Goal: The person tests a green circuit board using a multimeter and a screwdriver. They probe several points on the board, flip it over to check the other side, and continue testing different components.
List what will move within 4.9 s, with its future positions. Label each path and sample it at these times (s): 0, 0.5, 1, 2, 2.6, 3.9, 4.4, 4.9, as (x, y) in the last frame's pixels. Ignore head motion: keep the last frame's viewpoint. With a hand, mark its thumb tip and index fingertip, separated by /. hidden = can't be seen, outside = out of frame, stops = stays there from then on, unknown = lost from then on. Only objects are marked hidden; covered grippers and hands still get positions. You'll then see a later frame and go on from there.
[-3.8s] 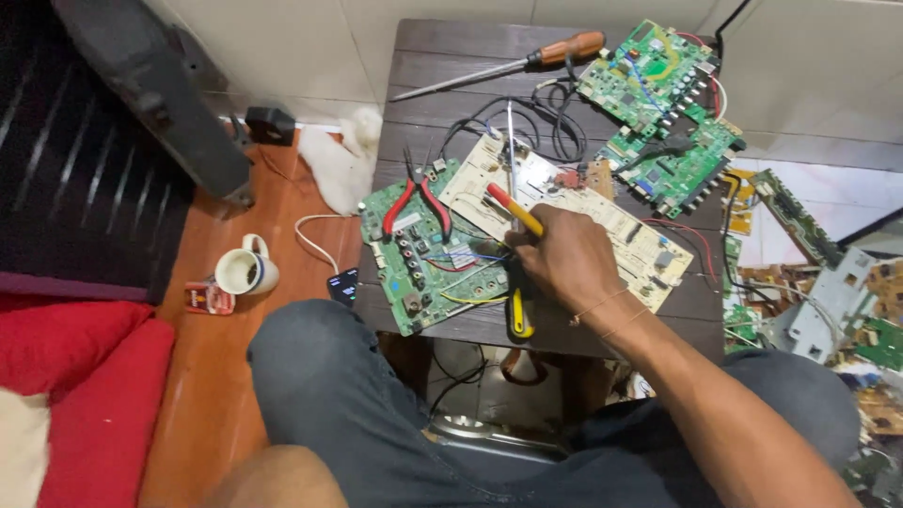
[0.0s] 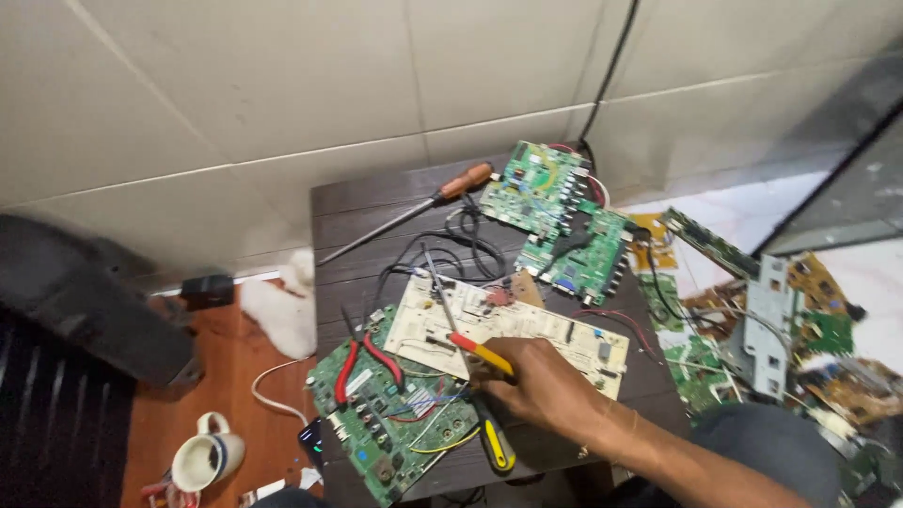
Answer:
yellow and grey screwdriver: (470, 378) (470, 378) (470, 378) (470, 378) (471, 373) (355, 341) (312, 324) (309, 314)
long beige and green circuit board: (505, 336) (505, 336) (505, 336) (505, 336) (505, 336) (510, 356) stops
yellow hand tool with red tip: (485, 354) (468, 355) (483, 359) (559, 301) (560, 267) (535, 258) (527, 286) (522, 293)
right hand: (477, 385)/(472, 361) (471, 378)/(468, 354) (487, 385)/(474, 361) (540, 331)/(535, 322) (560, 290)/(573, 297) (506, 285)/(513, 298) (509, 311)/(538, 310) (505, 339)/(539, 320)

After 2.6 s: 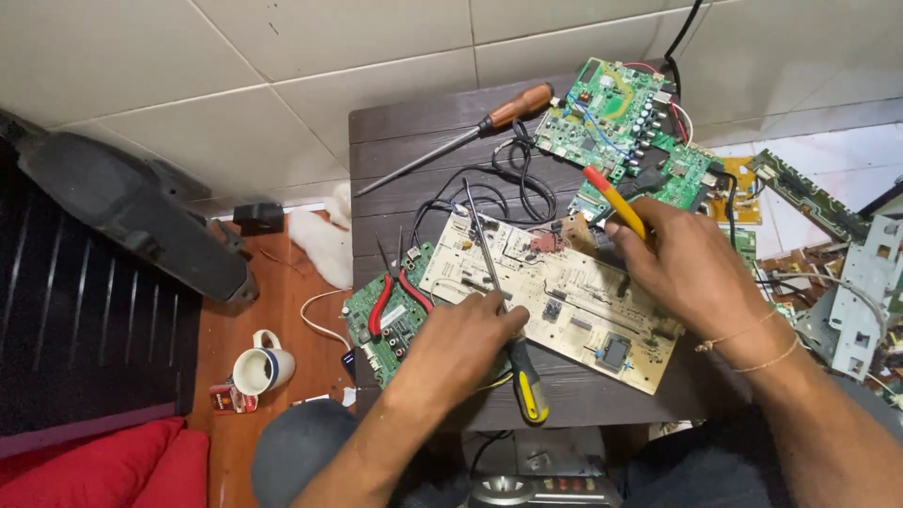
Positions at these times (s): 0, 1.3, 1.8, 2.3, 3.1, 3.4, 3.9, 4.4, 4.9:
yellow and grey screwdriver: (505, 313) (374, 278) (332, 258) (330, 247) (302, 244) (293, 246) (331, 257) (347, 261) (368, 266)
long beige and green circuit board: (553, 299) (540, 307) (534, 302) (535, 304) (548, 257) (527, 304) (529, 296) (532, 309) (532, 309)
yellow hand tool with red tip: (618, 203) (589, 190) (575, 223) (569, 232) (601, 267) (478, 364) (504, 363) (603, 229) (589, 244)
left hand: (486, 337)/(506, 329) (410, 233)/(411, 214) (349, 221)/(377, 209) (307, 211)/(380, 206) (290, 215)/(331, 192) (295, 208)/(333, 202) (331, 220)/(390, 204) (380, 223)/(378, 250) (408, 238)/(423, 263)
right hand: (614, 229)/(629, 239) (551, 220)/(558, 236) (552, 250)/(586, 252) (544, 281)/(586, 263) (590, 301)/(601, 275) (530, 340)/(524, 339) (566, 369)/(512, 324) (574, 245)/(582, 235) (558, 267)/(555, 254)

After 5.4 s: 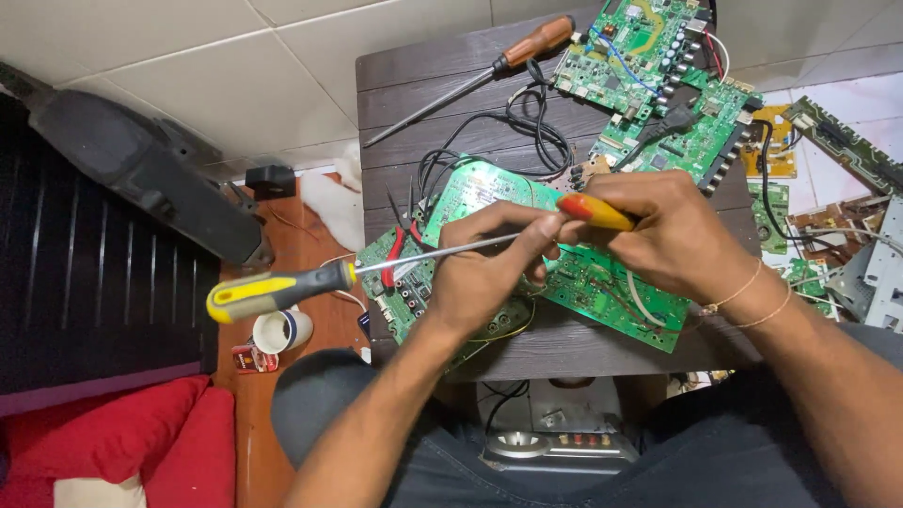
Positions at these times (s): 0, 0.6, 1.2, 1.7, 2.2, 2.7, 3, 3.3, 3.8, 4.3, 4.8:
yellow and grey screwdriver: (361, 270) (396, 319) (408, 353) (422, 317) (424, 324) (423, 325) (427, 331) (427, 348) (414, 351) (419, 358) (438, 372)
long beige and green circuit board: (559, 251) (567, 253) (564, 252) (555, 252) (552, 242) (546, 240) (547, 239) (544, 235) (547, 230) stops
yellow hand tool with red tip: (598, 213) (600, 187) (581, 190) (572, 193) (573, 183) (572, 202) stops
left hand: (552, 227)/(558, 225) (528, 231)/(543, 223) (536, 270)/(546, 261) (524, 269)/(537, 273) (523, 274)/(522, 277) (521, 271)/(518, 270) (522, 274)/(519, 274) (522, 276)/(512, 275) (526, 278)/(520, 282) stops
right hand: (560, 239)/(575, 237) (634, 205)/(623, 196) (573, 228)/(593, 193) (567, 222)/(594, 198) (565, 231)/(594, 183) (563, 256)/(590, 195) (563, 258)/(593, 192) (560, 258)/(610, 211) (568, 245)/(607, 191) (568, 245)/(600, 185) (568, 244)/(601, 185)

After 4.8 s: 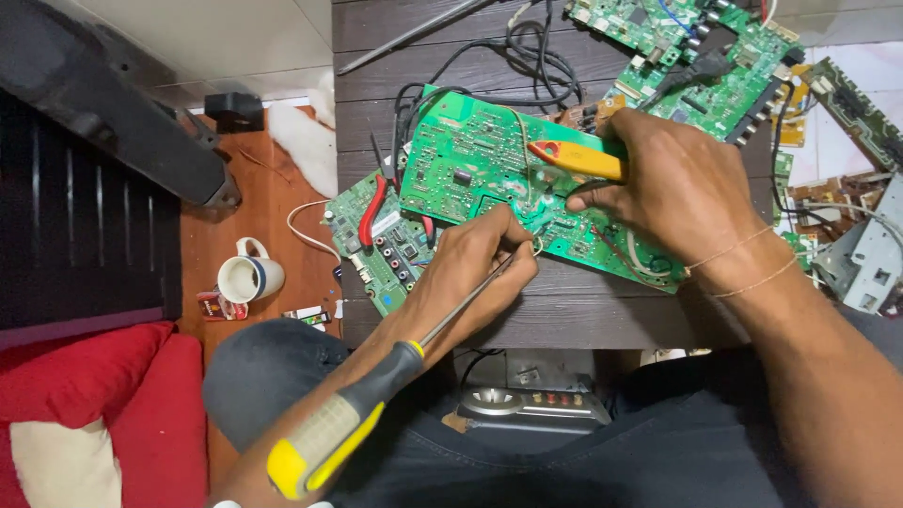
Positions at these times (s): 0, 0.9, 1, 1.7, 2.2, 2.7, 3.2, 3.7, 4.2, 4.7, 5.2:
yellow and grey screwdriver: (416, 349) (449, 362) (448, 370) (470, 384) (461, 379) (461, 372) (447, 371) (459, 359) (453, 361) (452, 371) (461, 365)
left hand: (525, 254)/(515, 256) (538, 253)/(520, 259) (536, 254)/(520, 260) (529, 255)/(525, 265) (521, 254)/(518, 262) (526, 254)/(519, 261) (521, 256)/(515, 263) (520, 258)/(519, 263) (527, 253)/(520, 259) (519, 258)/(521, 262) (508, 265)/(521, 263)
right hand: (570, 209)/(615, 142) (570, 204)/(607, 135) (569, 204)/(609, 134) (567, 204)/(605, 133) (564, 205)/(604, 129) (563, 205)/(602, 134) (564, 207)/(602, 130) (563, 203)/(599, 129) stops

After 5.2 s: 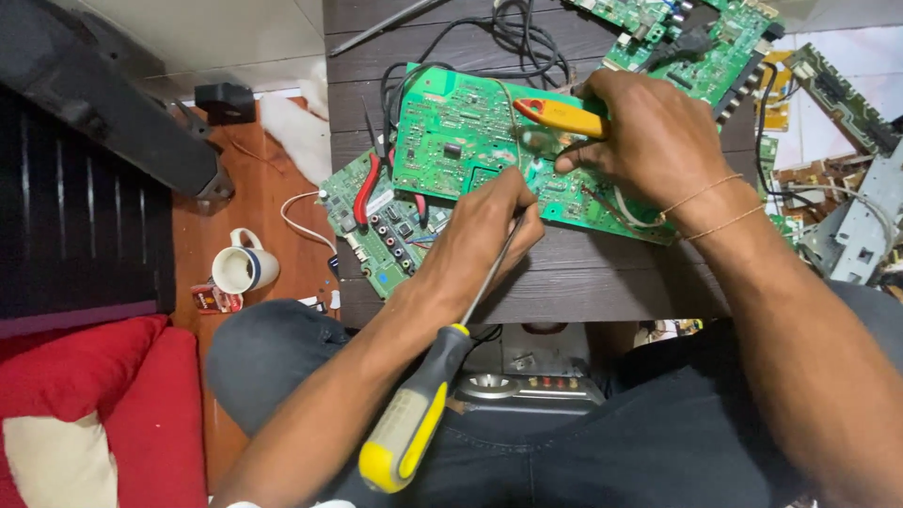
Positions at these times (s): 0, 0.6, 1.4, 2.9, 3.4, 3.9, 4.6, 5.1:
left hand: (503, 233)/(515, 227) (516, 223)/(513, 226) (516, 220)/(514, 225) (512, 233)/(519, 231) (514, 229)/(518, 227) (520, 222)/(514, 231) (517, 222)/(515, 224) (514, 234)/(520, 231)

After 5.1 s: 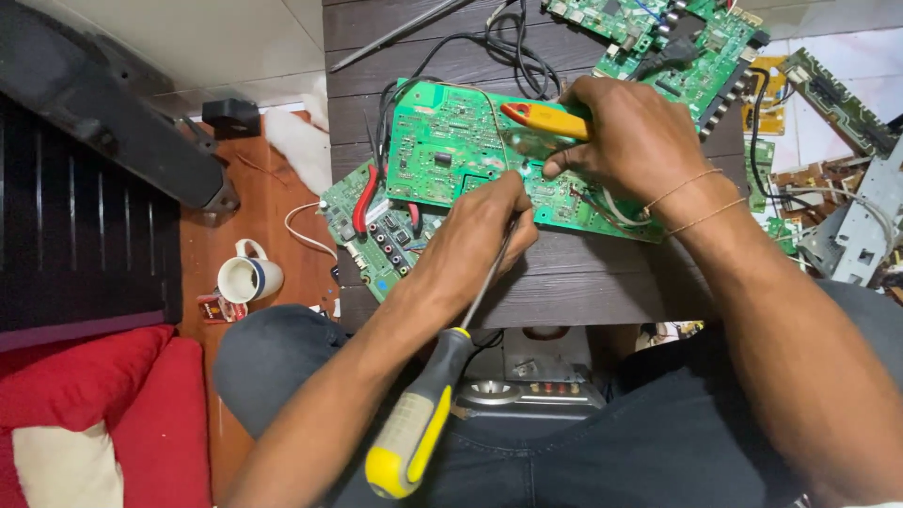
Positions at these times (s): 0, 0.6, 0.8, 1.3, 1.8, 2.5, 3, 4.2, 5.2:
yellow and grey screwdriver: (460, 333) (448, 306) (410, 248) (453, 318) (403, 293) (403, 285) (422, 288) (448, 302) (440, 299)
left hand: (507, 238)/(512, 235) (531, 210)/(517, 220) (521, 198)/(516, 207) (516, 225)/(515, 229) (516, 200)/(513, 214) (522, 209)/(520, 225) stops

